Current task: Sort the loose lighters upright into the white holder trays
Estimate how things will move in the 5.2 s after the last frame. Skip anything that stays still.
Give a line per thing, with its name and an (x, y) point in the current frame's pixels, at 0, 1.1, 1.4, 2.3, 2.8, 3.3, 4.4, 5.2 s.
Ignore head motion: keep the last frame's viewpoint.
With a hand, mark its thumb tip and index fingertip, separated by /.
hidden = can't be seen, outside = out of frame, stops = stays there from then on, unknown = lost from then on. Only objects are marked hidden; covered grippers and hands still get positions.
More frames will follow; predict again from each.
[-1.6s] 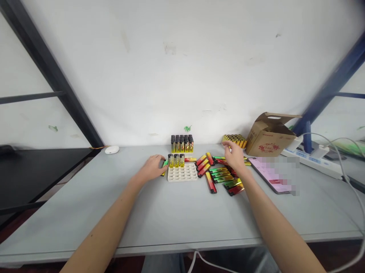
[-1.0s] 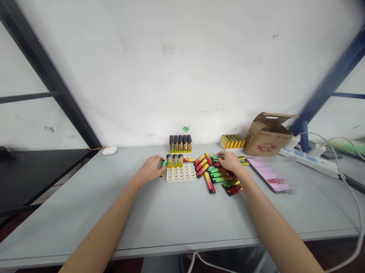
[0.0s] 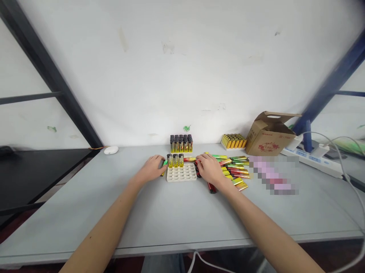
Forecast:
green and gold lighter: (218, 157) (215, 158) (216, 158) (206, 154) (197, 159) (203, 156) (186, 165) (168, 158)
left hand: (166, 165)/(166, 162) (167, 166)/(166, 162) (167, 165)/(166, 163) (167, 166)/(167, 162) (165, 164)/(168, 157) (163, 159)/(166, 156) (192, 171)/(189, 176) (175, 155)/(175, 159)
right hand: (200, 161)/(196, 162) (218, 157)/(217, 156) (217, 157)/(216, 155) (203, 149)/(204, 151) (195, 156)/(191, 157) (196, 154)/(198, 154) (188, 165)/(183, 160) (203, 148)/(197, 154)

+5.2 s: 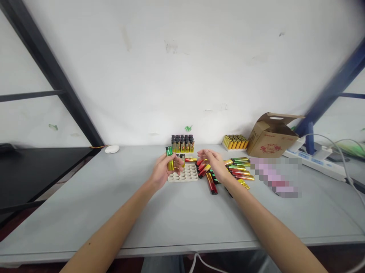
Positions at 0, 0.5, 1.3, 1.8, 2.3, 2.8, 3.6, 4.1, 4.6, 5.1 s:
green and gold lighter: (170, 159) (170, 162) (172, 163) (173, 160) (187, 165) (205, 153) (207, 158) (200, 157) (191, 160) (188, 161)
left hand: (176, 155)/(176, 159) (170, 152)/(170, 164) (172, 154)/(173, 165) (172, 154)/(178, 157) (193, 170)/(190, 170) (186, 162)/(186, 166) (177, 157)/(179, 161) (166, 154)/(170, 153) (167, 155)/(170, 157) (162, 160)/(163, 161)
right hand: (204, 149)/(199, 154) (204, 150)/(198, 155) (201, 151)/(196, 157) (202, 150)/(198, 153) (189, 165)/(191, 175) (209, 145)/(199, 146) (209, 147)/(206, 157) (200, 152)/(194, 154) (192, 159)/(195, 156) (188, 161)/(188, 162)

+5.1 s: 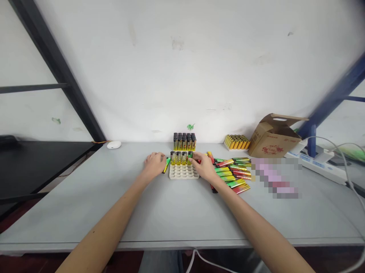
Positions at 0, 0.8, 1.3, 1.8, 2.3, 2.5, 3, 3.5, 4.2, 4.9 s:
green and gold lighter: (166, 165) (167, 146) (192, 163) (211, 154) (216, 153) (213, 155) (214, 155) (203, 157) (196, 158) (196, 158)
left hand: (164, 157)/(165, 158) (169, 149)/(171, 140) (192, 167)/(188, 151) (181, 161)/(186, 158) (184, 163)/(180, 173) (184, 163)/(179, 174) (178, 158)/(176, 167) (167, 152)/(173, 152) (169, 152)/(169, 149) (180, 167)/(174, 162)
right hand: (190, 159)/(189, 160) (205, 152)/(198, 152) (198, 153)/(191, 154) (207, 151)/(204, 147) (216, 144)/(216, 157) (213, 146)/(214, 158) (215, 145)/(212, 157) (201, 152)/(201, 154) (197, 155)/(198, 153) (195, 159)/(194, 158)

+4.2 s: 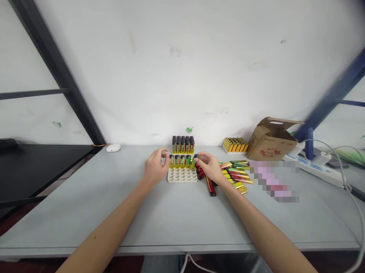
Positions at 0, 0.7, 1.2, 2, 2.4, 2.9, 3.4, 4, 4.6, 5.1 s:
green and gold lighter: hidden hidden hidden (218, 168) (215, 168) (212, 156) (209, 157) (208, 161) (208, 160) (185, 165)
left hand: (168, 156)/(168, 152) (178, 170)/(172, 165) (175, 184)/(175, 166) (175, 182)/(172, 168) (175, 181)/(173, 168) (175, 179)/(175, 164) (171, 154)/(167, 149) (191, 181)/(192, 181) (190, 176)/(191, 175) (186, 168)/(184, 170)
right hand: (195, 159)/(196, 157) (193, 162)/(192, 161) (204, 158)/(201, 158) (213, 174)/(213, 174) (210, 171)/(212, 171) (212, 146)/(205, 151) (209, 148)/(203, 151) (208, 151)/(210, 164) (209, 151)/(203, 157) (192, 166)/(188, 160)

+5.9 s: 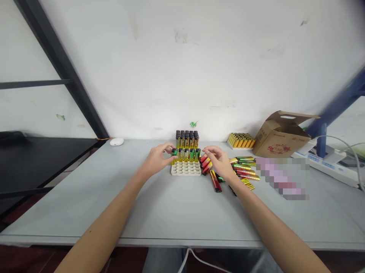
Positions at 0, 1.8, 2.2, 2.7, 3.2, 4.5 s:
white holder tray: (186, 168) (186, 169) (172, 165) (171, 166) hidden (188, 168)
green and gold lighter: (192, 155) (191, 156) (177, 153) (177, 153) hidden (194, 155)
green and gold lighter: (197, 155) (196, 155) (182, 153) (182, 153) hidden (199, 154)
green and gold lighter: (175, 155) (174, 157) (160, 153) (159, 154) hidden (177, 157)
green and gold lighter: hidden hidden hidden hidden (221, 168) (217, 149)
left hand: (175, 156)/(175, 150) (178, 164)/(174, 160) (165, 162)/(163, 156) (164, 161)/(161, 157) unknown
right hand: (206, 150)/(202, 153) (215, 155)/(212, 154) (210, 158)/(207, 157) (202, 158)/(198, 153) (218, 174)/(216, 172) (218, 139)/(215, 151)

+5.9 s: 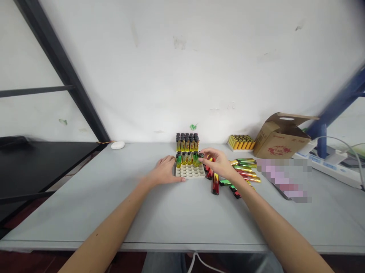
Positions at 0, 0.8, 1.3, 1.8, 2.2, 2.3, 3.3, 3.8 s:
green and gold lighter: (198, 159) (187, 160) stops
green and gold lighter: hidden hidden hidden (228, 182) (228, 182) (228, 182) (211, 155) (213, 155)
left hand: (185, 180)/(181, 161) (186, 180)/(181, 163) (185, 176)/(180, 157) (186, 167)/(185, 150) (182, 165)/(181, 148) (182, 164)/(180, 147) (178, 160)/(179, 154) (182, 163)/(179, 160)
right hand: (200, 159)/(199, 155) (189, 162)/(189, 156) (189, 162)/(186, 157) (214, 153)/(208, 151) (226, 185)/(224, 182) (224, 183)/(223, 180) (211, 144)/(206, 149) (212, 145)/(213, 156)

